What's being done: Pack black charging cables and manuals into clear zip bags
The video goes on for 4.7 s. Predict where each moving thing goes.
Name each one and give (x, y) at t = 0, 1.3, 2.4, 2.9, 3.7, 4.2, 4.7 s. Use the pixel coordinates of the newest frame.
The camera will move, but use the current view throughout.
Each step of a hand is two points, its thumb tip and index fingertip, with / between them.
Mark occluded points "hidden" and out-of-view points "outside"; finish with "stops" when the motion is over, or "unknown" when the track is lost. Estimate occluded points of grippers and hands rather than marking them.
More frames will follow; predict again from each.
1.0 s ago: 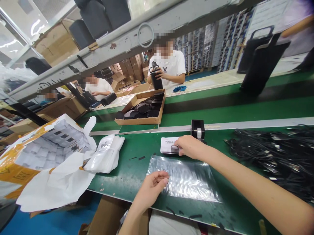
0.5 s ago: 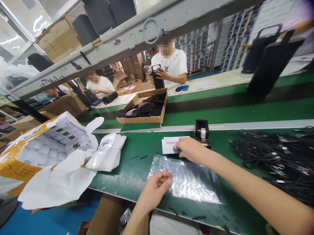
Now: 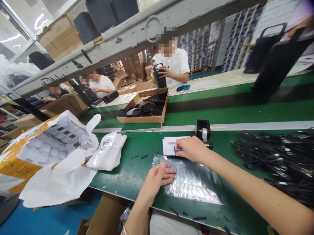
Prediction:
white Thunder Trail Pro manual: (175, 147) hidden (242, 193) (239, 190) (239, 202) (241, 204) (239, 206)
left hand: (165, 162)/(170, 164) (197, 178)/(197, 181) (194, 177)/(200, 183) (201, 184)/(200, 184) (200, 184)/(203, 189) (202, 186)/(206, 192) (202, 186)/(205, 191)

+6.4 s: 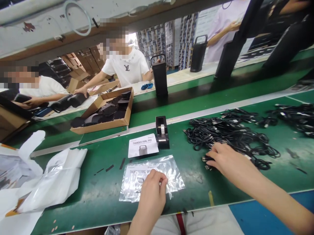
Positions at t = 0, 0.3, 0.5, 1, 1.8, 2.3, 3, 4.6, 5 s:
white Thunder Trail Pro manual: (145, 178) (145, 179) (144, 180) (143, 179) (128, 178) (156, 189) (163, 180) (150, 173) (150, 171)
clear zip bag: (152, 179) (153, 178) (154, 179) (155, 179) (129, 175) (156, 189) (162, 178) (150, 176) (151, 174)
coiled black charging cable: (213, 162) (184, 166) (173, 173) (172, 171) (118, 190) (141, 206) (152, 191) (145, 186) (147, 185)
left hand: (164, 179)/(167, 184) (163, 178)/(166, 182) (162, 176)/(164, 179) (158, 175)/(162, 178) (111, 165)/(113, 156) (142, 172)/(140, 174) (152, 164)/(151, 164) (142, 165)/(146, 166) (142, 163)/(145, 163)
right hand: (210, 158)/(210, 158) (185, 154)/(186, 152) (177, 162)/(180, 164) (177, 169)/(184, 175) (126, 170)/(130, 175) (160, 165)/(163, 159) (166, 154)/(161, 148) (165, 136)/(167, 137) (172, 147)/(176, 153)

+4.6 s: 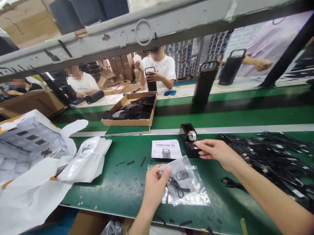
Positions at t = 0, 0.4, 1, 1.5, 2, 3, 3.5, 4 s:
white Thunder Trail Pro manual: (178, 176) (177, 175) (177, 178) outside hidden hidden hidden hidden
white Thunder Trail Pro manual: (166, 149) (166, 149) (166, 149) (164, 150) (164, 151) (203, 172) (233, 187) (233, 191)
clear zip bag: (178, 180) (177, 178) (178, 186) outside hidden hidden hidden hidden
clear zip bag: (189, 191) (189, 191) (189, 191) (189, 191) (189, 191) (178, 184) stops
left hand: (170, 167)/(172, 168) (169, 164)/(170, 166) (168, 170)/(169, 174) outside/(106, 223) (152, 156)/(151, 148) (198, 181)/(194, 181) (191, 182)/(195, 188) (192, 186)/(196, 189)
right hand: (195, 143)/(195, 145) (201, 157)/(204, 164) (181, 177)/(197, 193) (175, 160)/(168, 154) (175, 161)/(169, 154) unknown

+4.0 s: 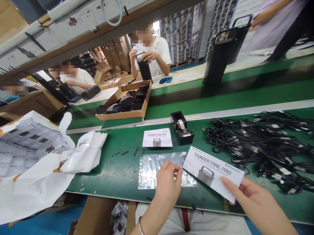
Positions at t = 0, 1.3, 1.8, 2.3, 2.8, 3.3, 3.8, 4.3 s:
white Thunder Trail Pro manual: (212, 172) (207, 188) (189, 182) (158, 172) (156, 172) (153, 172) (141, 164) (145, 180)
clear zip bag: (166, 170) (164, 179) (161, 173) (161, 173) (164, 173) (161, 175) (130, 170) (131, 185)
coiled black charging cable: (227, 168) (227, 168) (227, 168) (220, 167) (187, 169) (180, 166) (152, 166) (163, 184)
left hand: (179, 170)/(182, 173) (183, 188)/(184, 171) (176, 177)/(180, 181) (176, 173)/(179, 178) (174, 172)/(176, 176) (172, 170)/(174, 174) (136, 153)/(138, 154) (149, 156)/(152, 157)
right hand: (220, 177)/(215, 175) (212, 190)/(217, 199) (202, 185)/(205, 192) (211, 166)/(201, 158) (193, 162)/(193, 160) (185, 164)/(190, 168) (144, 162)/(149, 166) (162, 163)/(170, 162)

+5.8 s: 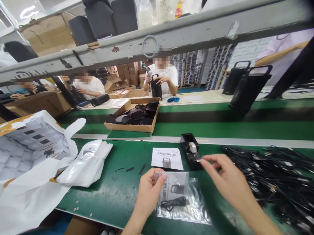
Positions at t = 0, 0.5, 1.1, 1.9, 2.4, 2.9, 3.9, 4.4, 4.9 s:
white Thunder Trail Pro manual: (174, 187) (176, 188) (177, 183) outside hidden hidden hidden hidden hidden
white Thunder Trail Pro manual: (167, 159) (167, 159) (167, 159) (167, 159) (165, 159) (182, 173) (233, 218) (221, 202) (201, 194)
clear zip bag: (174, 194) (175, 192) (178, 188) outside hidden hidden hidden hidden hidden
clear zip bag: (192, 203) (192, 203) (192, 203) (192, 203) (192, 203) (183, 200) (186, 197) (182, 195) (192, 195)
coiled black charging cable: (174, 203) (177, 205) (179, 197) hidden hidden hidden hidden hidden hidden
left hand: (168, 173)/(167, 177) (169, 169)/(169, 174) (168, 168)/(169, 172) (138, 202)/(134, 213) (126, 190)/(135, 193) (192, 190)/(193, 193) (199, 206)/(201, 202) (199, 196)/(201, 200) (204, 198)/(207, 204)
right hand: (199, 161)/(199, 163) (199, 151)/(200, 157) (198, 168)/(204, 178) (175, 184)/(175, 180) (172, 165)/(171, 167) unknown

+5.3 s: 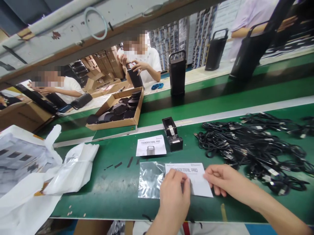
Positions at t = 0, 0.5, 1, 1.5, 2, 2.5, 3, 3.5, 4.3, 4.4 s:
white Thunder Trail Pro manual: (188, 179) (179, 180) (158, 180) (158, 180) (156, 183) (152, 187) (131, 193) (170, 205) (177, 190) (180, 190)
clear zip bag: (161, 180) (160, 181) (161, 181) (161, 181) (159, 182) (157, 187) (139, 186) (172, 199) (177, 190) (180, 190)
coiled black charging cable: hidden hidden hidden (209, 153) (187, 178) (171, 186) (133, 200) (159, 208) (167, 196) (171, 199)
left hand: (184, 180)/(188, 183) (182, 181)/(187, 184) (181, 178)/(185, 181) (182, 178)/(185, 183) (177, 177)/(178, 181) (170, 174)/(171, 179) (122, 175)/(132, 152) (162, 185)/(159, 174) (156, 169)/(156, 154) (167, 172)/(162, 160)
right hand: (200, 175)/(210, 184) (191, 174)/(198, 180) (181, 180)/(180, 187) (211, 152)/(208, 151) (195, 177)/(187, 177) (172, 175)/(174, 191) (129, 184)/(137, 183) unknown

